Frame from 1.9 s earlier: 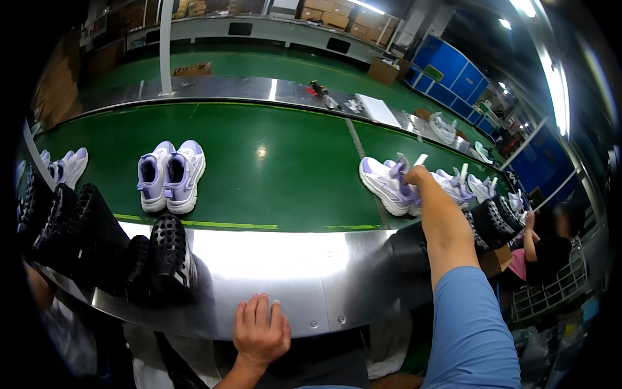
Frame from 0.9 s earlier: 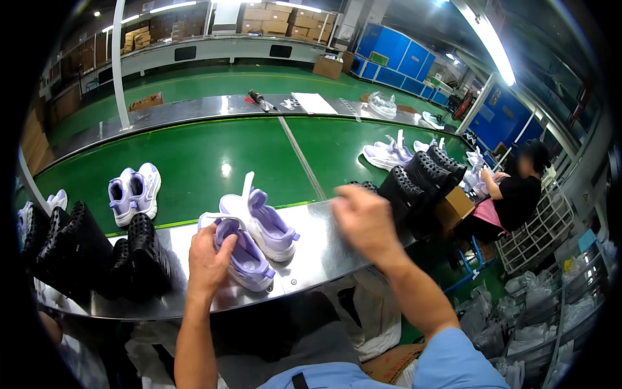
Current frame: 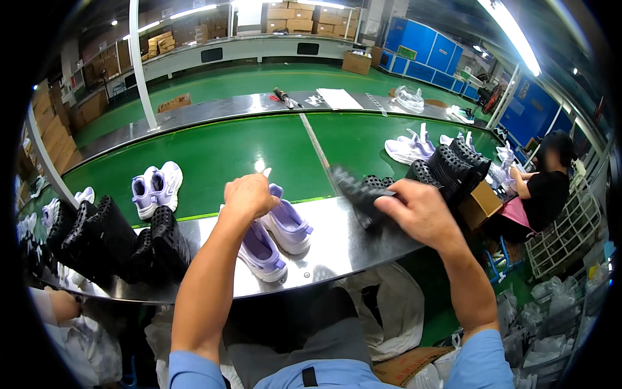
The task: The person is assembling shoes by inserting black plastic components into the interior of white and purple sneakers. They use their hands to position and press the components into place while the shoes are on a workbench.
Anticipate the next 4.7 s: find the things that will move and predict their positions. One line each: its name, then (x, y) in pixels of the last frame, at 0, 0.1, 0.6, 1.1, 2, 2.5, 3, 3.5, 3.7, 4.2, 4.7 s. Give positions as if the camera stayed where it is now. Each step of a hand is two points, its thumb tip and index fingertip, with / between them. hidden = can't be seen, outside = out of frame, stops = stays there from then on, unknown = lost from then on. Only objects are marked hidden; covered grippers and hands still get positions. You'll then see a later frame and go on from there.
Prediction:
white and purple sneaker: (259, 252) (259, 252) (259, 252) (259, 252) (263, 231) (259, 227) (259, 227) (259, 227) (267, 238) (264, 249) (255, 243)
white and purple sneaker: (287, 224) (285, 222) (314, 233) (322, 224) (303, 229) (297, 224) stops
black perforated plastic shoe insert: (362, 194) (329, 214) (315, 214) (323, 217) (304, 226) (300, 225) (300, 225) (300, 225) (300, 225) hidden hidden
black perforated plastic shoe insert: hidden hidden hidden hidden hidden (138, 243) (254, 299) (282, 257) (281, 242) (263, 243) (254, 238)
left hand: (271, 200)/(258, 187) (271, 197)/(262, 192) (294, 200)/(297, 198) (307, 207)/(293, 178) (284, 262)/(265, 248) (144, 252)/(129, 247) (244, 305)/(213, 265) (249, 215)/(235, 205) (258, 212)/(251, 211) (252, 230)/(248, 215) (251, 253)/(236, 223)
right hand: (381, 200)/(390, 198) (347, 213)/(359, 216) (325, 214)/(342, 216) (329, 215)/(338, 211) (303, 231)/(318, 227) (298, 252)/(302, 246) (271, 307)/(261, 304) (292, 270)/(307, 257) (291, 245)/(310, 237) (272, 242)/(284, 227) (257, 248)/(272, 235)

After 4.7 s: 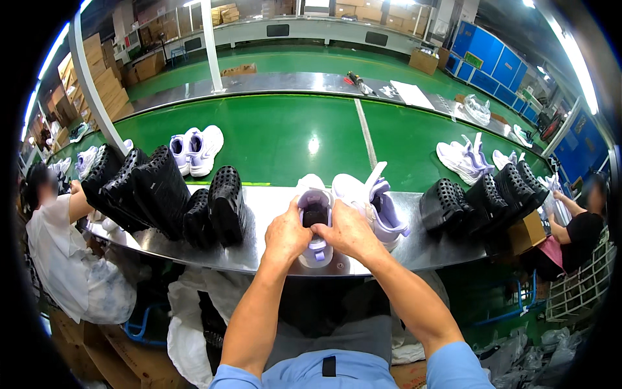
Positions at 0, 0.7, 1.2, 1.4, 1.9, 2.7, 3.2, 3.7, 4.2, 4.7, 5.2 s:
white and purple sneaker: (314, 221) (306, 229) (313, 227) (313, 226) (312, 230) (303, 274) (312, 298) (304, 314) (302, 321) (301, 298) (294, 237)
black perforated plastic shoe insert: (315, 216) (306, 229) (312, 226) (313, 230) hidden hidden hidden hidden hidden hidden (298, 250)
left hand: (309, 230)/(298, 198) (292, 222)/(285, 215) (300, 218)/(299, 210) (298, 224)/(296, 217) (317, 225)/(314, 221) (277, 307)/(273, 267) (275, 308)/(297, 274) (281, 314)/(311, 287) (286, 320)/(311, 284) (283, 303)/(277, 269) (289, 247)/(278, 244)
right hand: (318, 226)/(335, 216) (319, 214)/(307, 193) (333, 177)/(324, 185) (342, 174)/(331, 182) (342, 175)/(332, 182) (351, 318)/(350, 301) (333, 328)/(332, 319) (315, 322)/(320, 321) (309, 326)/(321, 322) (314, 290)/(322, 278) (309, 245)/(322, 238)

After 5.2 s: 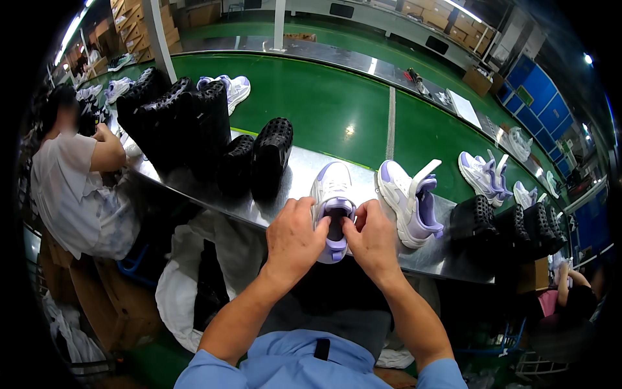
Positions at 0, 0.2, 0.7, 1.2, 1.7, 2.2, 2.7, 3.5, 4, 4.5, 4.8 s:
white and purple sneaker: (333, 209) (332, 209) (338, 211) (334, 189) stops
white and purple sneaker: (409, 203) (409, 203) (409, 203) (394, 207) (390, 213) (401, 206) (390, 199) (393, 202) (385, 210) stops
black perforated plastic shoe insert: (335, 223) (332, 223) (336, 222) (331, 200) stops
left hand: (327, 217)/(315, 211) (319, 215)/(314, 209) (330, 207)/(337, 199) (359, 230)/(364, 208) (378, 197)/(369, 195) (405, 202)/(386, 206) (382, 211)/(374, 207) (383, 199)/(366, 197) (376, 211)/(366, 210) stops
right hand: (346, 221)/(360, 217) (343, 219)/(356, 220) (340, 217)/(351, 219) (393, 227)/(408, 224) (385, 218)/(390, 199) (380, 215)/(380, 227) (379, 219)/(380, 230) (374, 219)/(377, 231) (414, 199)/(403, 210) (404, 175)/(409, 183) (394, 204)/(391, 211)

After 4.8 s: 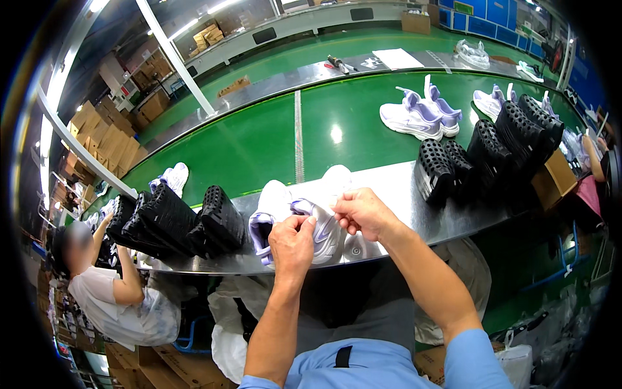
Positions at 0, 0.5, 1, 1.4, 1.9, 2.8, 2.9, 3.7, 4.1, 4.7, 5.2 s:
white and purple sneaker: (268, 220) (268, 220) (268, 220) (268, 220) (268, 220) (274, 169) (273, 160) (233, 164) stops
white and purple sneaker: (322, 216) (323, 214) (330, 214) (324, 212) (301, 214) (302, 165) (303, 158) (260, 153) stops
white and purple sneaker: (410, 119) (410, 119) (410, 119) (410, 119) (410, 119) (410, 119) (410, 119) (410, 119) (364, 129) (297, 190) (257, 219)
white and purple sneaker: (439, 111) (439, 111) (439, 111) (439, 111) (439, 111) (439, 111) (439, 111) (439, 111) (402, 132) (366, 196) (331, 210)
black perforated plastic shoe insert: hidden hidden (327, 220) (319, 220) (292, 225) (298, 161) (299, 152) (253, 148) stops
black perforated plastic shoe insert: (264, 231) (264, 231) (264, 231) (264, 231) (264, 231) (274, 167) (273, 157) (224, 159) stops
left hand: (312, 219)/(308, 221) (316, 220)/(311, 222) (309, 224)/(306, 219) (316, 215)/(309, 207) (326, 248)/(319, 236) (316, 196)/(303, 188) (314, 186)/(301, 178) (322, 228)/(311, 211) (324, 232)/(312, 214) (323, 212)/(299, 191) (300, 187)/(291, 168)
right hand: (330, 204)/(332, 211) (328, 214)/(329, 220) (346, 215)/(352, 209) (334, 219)/(344, 213) (333, 205)/(335, 201) (360, 226)/(370, 207) (363, 229)/(373, 210) (382, 125)/(393, 123) (394, 123)/(403, 120) (348, 180)/(362, 175) (472, 172)/(487, 167)

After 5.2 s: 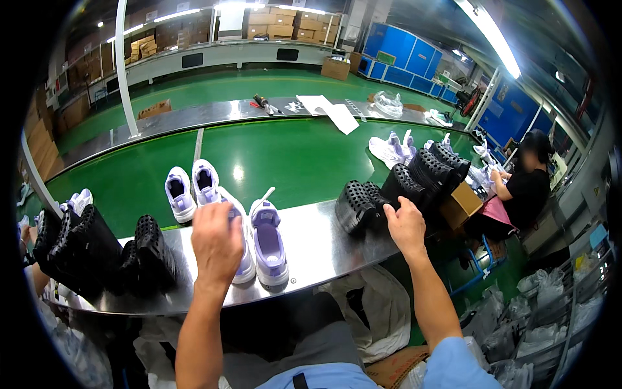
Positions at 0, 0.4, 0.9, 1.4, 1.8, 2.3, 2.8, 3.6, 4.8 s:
white and purple sneaker: (238, 243) (238, 243) (238, 243) (238, 243) (238, 243) (238, 243) (243, 238) (252, 232) (254, 236)
white and purple sneaker: (269, 243) (269, 246) (285, 245) (292, 253) (307, 250) (302, 239) (289, 233) (282, 227) (282, 227)
black perforated plastic shoe insert: (374, 197) (375, 198) (379, 190) (314, 246) (306, 233) (305, 232) (290, 227) (280, 225) (280, 225)
black perforated plastic shoe insert: hidden hidden hidden hidden hidden hidden hidden (176, 264) (273, 237)
left hand: (238, 222)/(230, 203) (262, 211)/(252, 208) (274, 210)/(261, 212) (287, 213)/(278, 214) (300, 218)/(294, 208) (303, 240)/(279, 225) (274, 267)/(257, 252) (195, 303)/(166, 297) (251, 217)/(240, 213)
right hand: (387, 206)/(399, 201) (376, 207)/(391, 207) (379, 203)/(395, 204) (326, 237)/(340, 250) (305, 246)/(312, 235) (312, 233)/(318, 227) (294, 231)/(304, 224) (257, 285)/(254, 268) (285, 240)/(305, 237)

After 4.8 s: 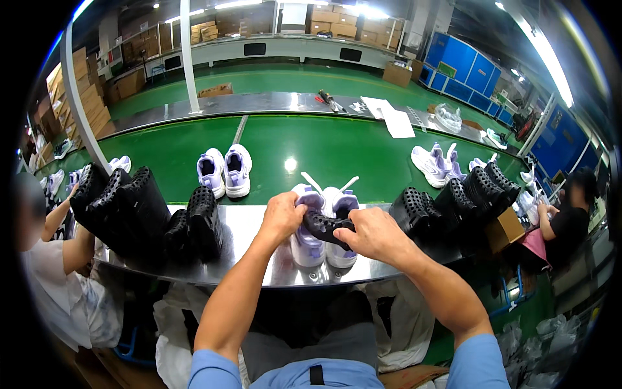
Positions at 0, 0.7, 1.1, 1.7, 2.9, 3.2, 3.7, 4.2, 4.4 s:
white and purple sneaker: (307, 226) (307, 240) (305, 237) (303, 239) (292, 257) (294, 256) (286, 250) (279, 284) (285, 291)
black perforated plastic shoe insert: (328, 229) (312, 238) (307, 234) (303, 238) (295, 259) (297, 257) (291, 260) (283, 302) (295, 316)
left hand: (307, 206)/(298, 201) (300, 221)/(297, 219) (300, 243)/(287, 214) (292, 241)/(285, 219) (286, 239)/(296, 236) (291, 244)/(298, 240) (277, 251)/(277, 245) (282, 300)/(274, 291) (294, 320)/(289, 299)
right hand: (339, 234)/(358, 235) (315, 237)/(333, 229) (306, 242)/(319, 236) (305, 227)/(312, 202) (307, 206)/(306, 199) (310, 204)/(309, 198) (311, 198)/(312, 197) (310, 230)/(309, 237) (315, 247)/(314, 249)

